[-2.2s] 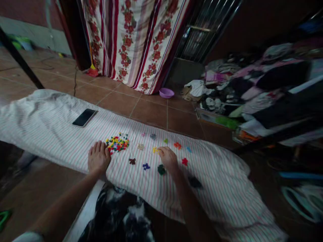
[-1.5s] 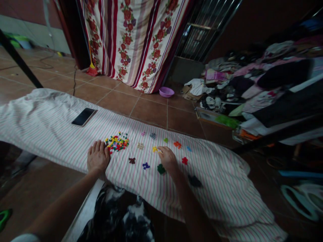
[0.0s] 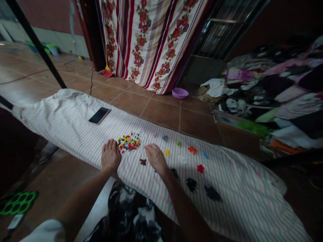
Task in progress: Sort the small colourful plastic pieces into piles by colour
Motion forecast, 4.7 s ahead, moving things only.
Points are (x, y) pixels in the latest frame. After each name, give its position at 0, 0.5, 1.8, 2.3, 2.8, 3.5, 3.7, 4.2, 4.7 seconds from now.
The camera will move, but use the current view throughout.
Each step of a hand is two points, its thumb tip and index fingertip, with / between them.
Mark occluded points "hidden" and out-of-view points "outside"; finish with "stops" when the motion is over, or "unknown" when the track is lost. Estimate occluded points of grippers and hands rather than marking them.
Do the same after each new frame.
dark brown plastic piece: hidden hidden (142, 141) (167, 156) (205, 186) (194, 186) (189, 183) (154, 164) (143, 159)
right hand: (147, 150)/(142, 149) (121, 142)/(118, 143) (145, 143)/(141, 141) (168, 158)/(165, 156) (205, 187)/(205, 184) (197, 187)/(194, 185) (191, 185)/(186, 182) (156, 166)/(154, 158) (145, 158)/(142, 158)

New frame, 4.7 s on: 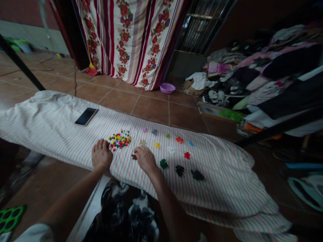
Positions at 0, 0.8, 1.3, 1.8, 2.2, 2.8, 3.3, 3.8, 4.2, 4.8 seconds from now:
red plastic piece: hidden hidden hidden hidden (128, 143) (170, 146) (190, 155) stops
right hand: (137, 152)/(133, 153) (139, 154)/(132, 154) (135, 148)/(131, 148) (127, 147)/(127, 145) (129, 145)/(128, 145) (171, 148)/(168, 146) (191, 157)/(190, 156) (191, 157)/(189, 156) (193, 159)/(190, 158) (194, 159)/(191, 157)

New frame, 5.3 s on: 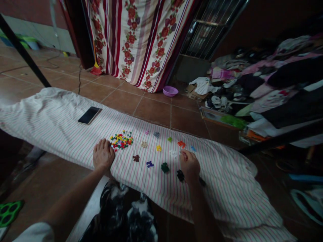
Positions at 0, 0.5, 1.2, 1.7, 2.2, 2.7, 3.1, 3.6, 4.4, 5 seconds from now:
red plastic piece: hidden hidden hidden (124, 145) (126, 145) (143, 147) (163, 151) (188, 158) (192, 161) (193, 161)
right hand: (182, 154)/(180, 151) (134, 150)/(130, 150) (124, 148)/(123, 147) (124, 148)/(123, 148) (125, 147)/(125, 147) (145, 150)/(141, 147) (164, 153)/(162, 152) (188, 159)/(186, 158) (196, 162)/(191, 159) (196, 163)/(191, 158)

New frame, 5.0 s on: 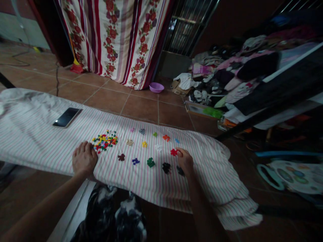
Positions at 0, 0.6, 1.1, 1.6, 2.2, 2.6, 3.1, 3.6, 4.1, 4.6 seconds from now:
right hand: (179, 153)/(175, 149) (180, 153)/(175, 148) (178, 147)/(174, 142) (145, 142)/(140, 138) (120, 140)/(116, 138) (120, 141)/(115, 138) (116, 139)/(114, 138) (116, 142)/(113, 142) (116, 143)/(112, 144) (119, 142)/(115, 142)

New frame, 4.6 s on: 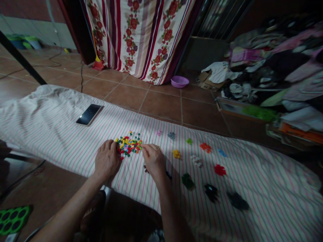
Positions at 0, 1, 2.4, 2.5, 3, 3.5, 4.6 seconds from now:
left hand: (116, 152)/(118, 145) (133, 151)/(130, 135) (134, 140)/(134, 130) (135, 140)/(136, 133) (128, 139)/(131, 136) (127, 156)/(128, 138) (126, 147)/(126, 133)
right hand: (144, 149)/(139, 147) (139, 146)/(133, 141) (145, 142)/(140, 134) (145, 143)/(140, 133) (142, 142)/(138, 136) (137, 150)/(134, 138) (140, 145)/(134, 134)

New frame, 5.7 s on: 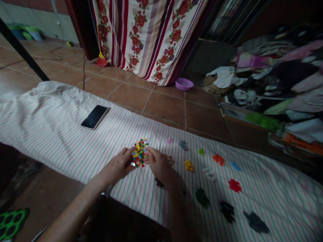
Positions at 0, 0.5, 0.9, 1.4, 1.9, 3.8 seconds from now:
light blue plastic piece: hidden (146, 146) (146, 150) (147, 151) (172, 151) hidden
left hand: (132, 165)/(137, 148) (132, 155)/(135, 147) (134, 155)/(135, 150) (136, 158)/(136, 148) (145, 170)/(140, 147) (142, 164)/(143, 148)
right hand: (150, 154)/(142, 149) (151, 151)/(145, 148) (147, 153)/(143, 149) (149, 153)/(146, 151) (173, 154)/(169, 150) unknown

